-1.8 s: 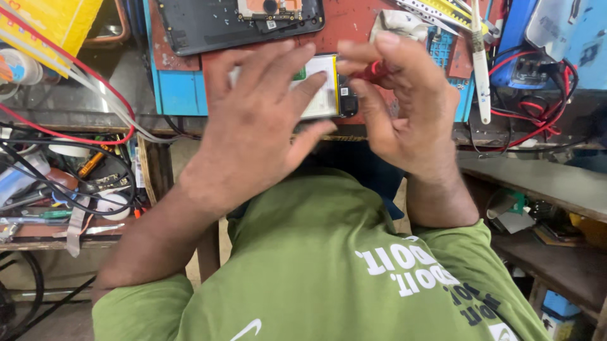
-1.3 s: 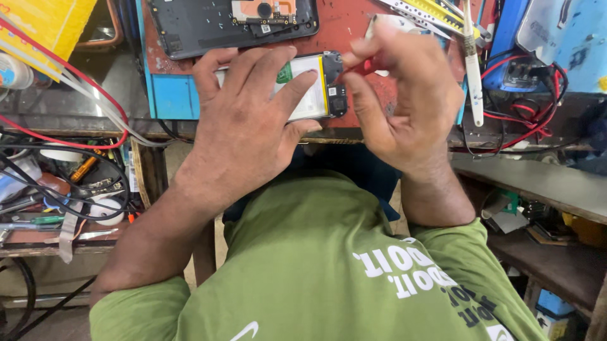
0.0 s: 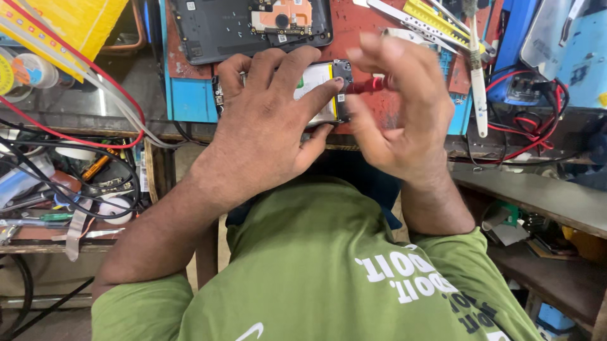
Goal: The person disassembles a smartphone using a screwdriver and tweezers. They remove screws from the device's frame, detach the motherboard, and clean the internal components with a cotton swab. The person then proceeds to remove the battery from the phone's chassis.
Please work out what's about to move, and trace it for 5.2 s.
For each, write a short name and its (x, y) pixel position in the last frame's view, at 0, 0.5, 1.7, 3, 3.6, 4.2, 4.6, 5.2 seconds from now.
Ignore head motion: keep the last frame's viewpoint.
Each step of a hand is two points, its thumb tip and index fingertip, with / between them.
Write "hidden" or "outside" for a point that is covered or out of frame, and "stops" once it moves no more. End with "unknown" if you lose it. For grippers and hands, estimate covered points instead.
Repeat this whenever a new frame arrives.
red precision screwdriver: (377, 83) (408, 92) (393, 80) (392, 89) (409, 97) (392, 112) (378, 118) (381, 115)
left hand: (326, 131)/(334, 84) (336, 104)/(327, 95) (342, 120)/(342, 94) (345, 132)/(336, 98) (285, 65)/(287, 51) (328, 125)/(331, 96) stops
right hand: (355, 94)/(399, 42) (390, 95)/(472, 57) (361, 90)/(403, 48) (380, 98)/(427, 53) (386, 106)/(458, 63) (375, 120)/(423, 89) (359, 120)/(406, 102) (366, 119)/(397, 93)

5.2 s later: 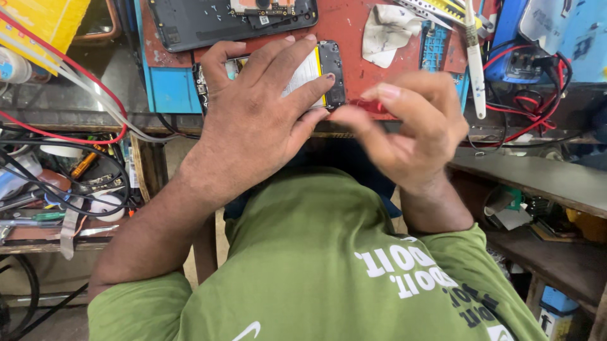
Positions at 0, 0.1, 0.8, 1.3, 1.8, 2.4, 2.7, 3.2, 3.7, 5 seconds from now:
red precision screwdriver: (372, 108) (378, 102) (374, 102) (373, 109) (400, 103) (402, 113) (385, 105) (366, 113) (368, 114) (346, 106)
left hand: (320, 117)/(322, 86) (321, 115)/(322, 85) (320, 118)/(321, 88) (319, 121)/(322, 87) (330, 123)/(325, 95) (324, 113)/(323, 104) (223, 53)/(227, 36) (308, 122)/(310, 87) (313, 118)/(320, 91) (316, 114)/(326, 85)
right hand: (357, 112)/(387, 85) (358, 114)/(391, 81) (361, 109)/(387, 77) (363, 112)/(394, 78) (368, 113)/(453, 77) (373, 121)/(466, 92) (359, 113)/(431, 77) (345, 118)/(394, 94) (347, 120)/(393, 97) (335, 113)/(361, 91)

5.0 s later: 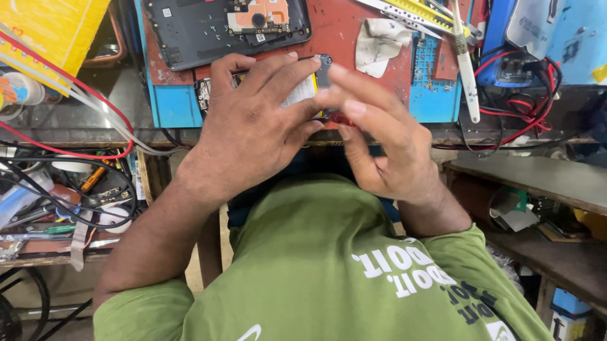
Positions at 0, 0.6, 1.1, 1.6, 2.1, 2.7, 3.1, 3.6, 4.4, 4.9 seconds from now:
smartphone chassis with white battery: (267, 96) (264, 98) (264, 98) (266, 100) (262, 103) (265, 99) (265, 99) (265, 99) (269, 154) (238, 131)
red precision screwdriver: (341, 118) (349, 117) (342, 118) (357, 114) (358, 116) (418, 113) (416, 97) (364, 119) (373, 183) (403, 115)
small black speaker cover: (323, 76) (323, 76) (323, 76) (323, 76) (323, 76) (323, 76) (323, 76) (323, 76) (333, 159) (299, 127)
left hand: (314, 126)/(322, 98) (311, 129)/(322, 99) (311, 128)/(319, 100) (309, 132)/(318, 102) (313, 133)/(317, 106) (268, 100)/(280, 97) (197, 51)/(206, 34) (246, 148)/(224, 120) (298, 164)/(298, 117) (275, 141)/(252, 83)
right hand: (332, 124)/(354, 105) (336, 121)/(358, 97) (339, 125)/(358, 101) (344, 122)/(381, 88) (343, 124)/(389, 87) (385, 119)/(490, 94) (387, 100)/(464, 64) (344, 127)/(355, 64) (335, 197)/(359, 127) (377, 117)/(400, 103)

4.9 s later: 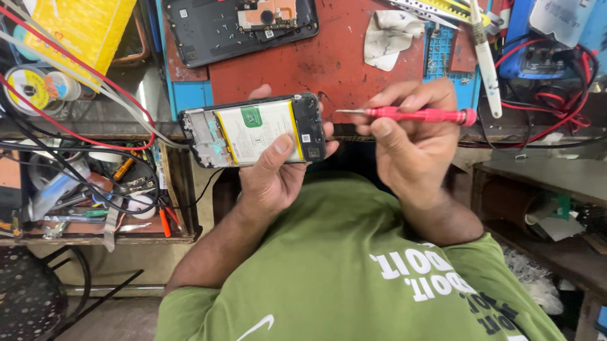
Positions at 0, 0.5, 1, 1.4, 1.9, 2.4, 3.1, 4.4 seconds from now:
smartphone chassis with white battery: (254, 131) (255, 133) (258, 136) (255, 132) (234, 143) (245, 155) (253, 146) (266, 153)
red precision screwdriver: (413, 115) (398, 113) (384, 106) (377, 104) (333, 152) (333, 137) (332, 67) (364, 130)
small black speaker cover: (309, 127) (314, 131) (319, 136) (316, 130) (287, 101) (286, 100) (294, 82) (319, 11)
left hand: (287, 139)/(267, 86) (293, 142)/(273, 89) (302, 147)/(280, 92) (299, 139)/(274, 83) (276, 139)/(233, 95) (284, 146)/(246, 116) (280, 126)/(251, 92) (313, 151)/(287, 104)
right hand: (386, 116)/(410, 102) (366, 119)/(389, 104) (370, 113)/(378, 101) (370, 107)/(375, 94) (292, 129)/(305, 93) (286, 126)/(295, 85) (288, 92)/(313, 82) (347, 113)/(358, 85)

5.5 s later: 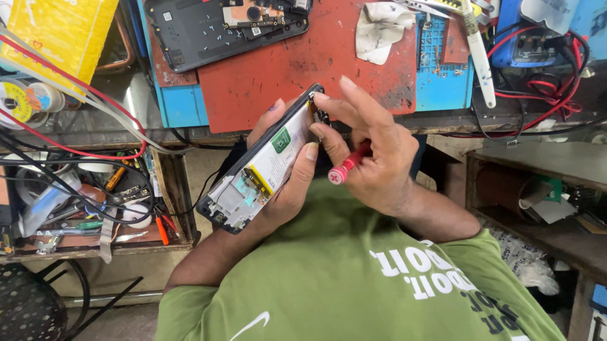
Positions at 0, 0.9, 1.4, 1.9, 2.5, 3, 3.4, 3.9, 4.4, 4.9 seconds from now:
smartphone chassis with white battery: (264, 159) (245, 120) (278, 112) (275, 96) (273, 99) (274, 104) stops
red precision screwdriver: (351, 162) (355, 56) (367, 44) stops
metal tweezers: (415, 5) (415, 5) (415, 5) hidden hidden (484, 75) (439, 89) (429, 79) (405, 71) (446, 87)
left hand: (309, 152)/(278, 111) (290, 133)/(242, 73) (290, 155)/(306, 133) (313, 155)/(300, 119) (316, 138)/(323, 77) (303, 143)/(323, 96) (299, 140)/(322, 110) (297, 143)/(321, 115) (297, 142)/(321, 116) (306, 144)/(322, 102)
right hand: (317, 132)/(352, 81) (360, 73)/(355, 43) (318, 151)/(310, 65) (469, 20)/(470, 17) (476, 22)/(486, 24) (468, 103)/(478, 57) (398, 104)/(424, 78) (377, 99)/(414, 72) (371, 91)/(393, 65) (418, 90)/(447, 74)

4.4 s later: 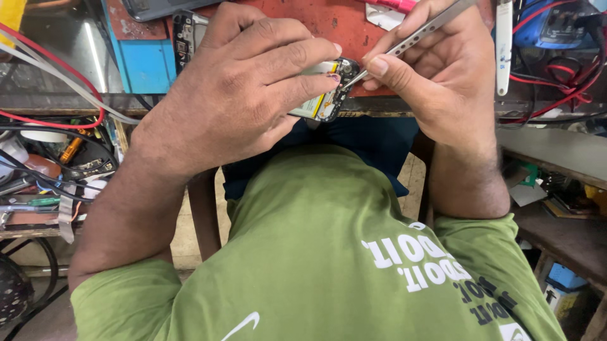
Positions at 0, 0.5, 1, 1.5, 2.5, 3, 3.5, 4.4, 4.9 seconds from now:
smartphone chassis with white battery: (267, 70) (266, 68) (265, 69) (268, 75) (269, 80) (263, 75) (265, 80) stops
metal tweezers: (417, 36) (471, 57) (463, 65) (446, 71) (448, 76) (472, 80) (457, 91) (394, 129) (380, 132)
left hand: (290, 115)/(322, 85) (302, 118)/(329, 67) (300, 119)/(329, 66) (302, 124)/(332, 69) (302, 132)/(332, 74) (305, 125)/(324, 61) (307, 125)/(324, 59) (310, 119)/(303, 45) (307, 121)/(301, 43)
right hand: (380, 58)/(409, 26) (439, 60)/(472, 42) (421, 67)/(454, 58) (415, 73)/(446, 67) (415, 76)/(446, 70) (439, 76)/(472, 70) (422, 87)/(457, 81) (361, 106)/(391, 113) (351, 109)/(380, 121)

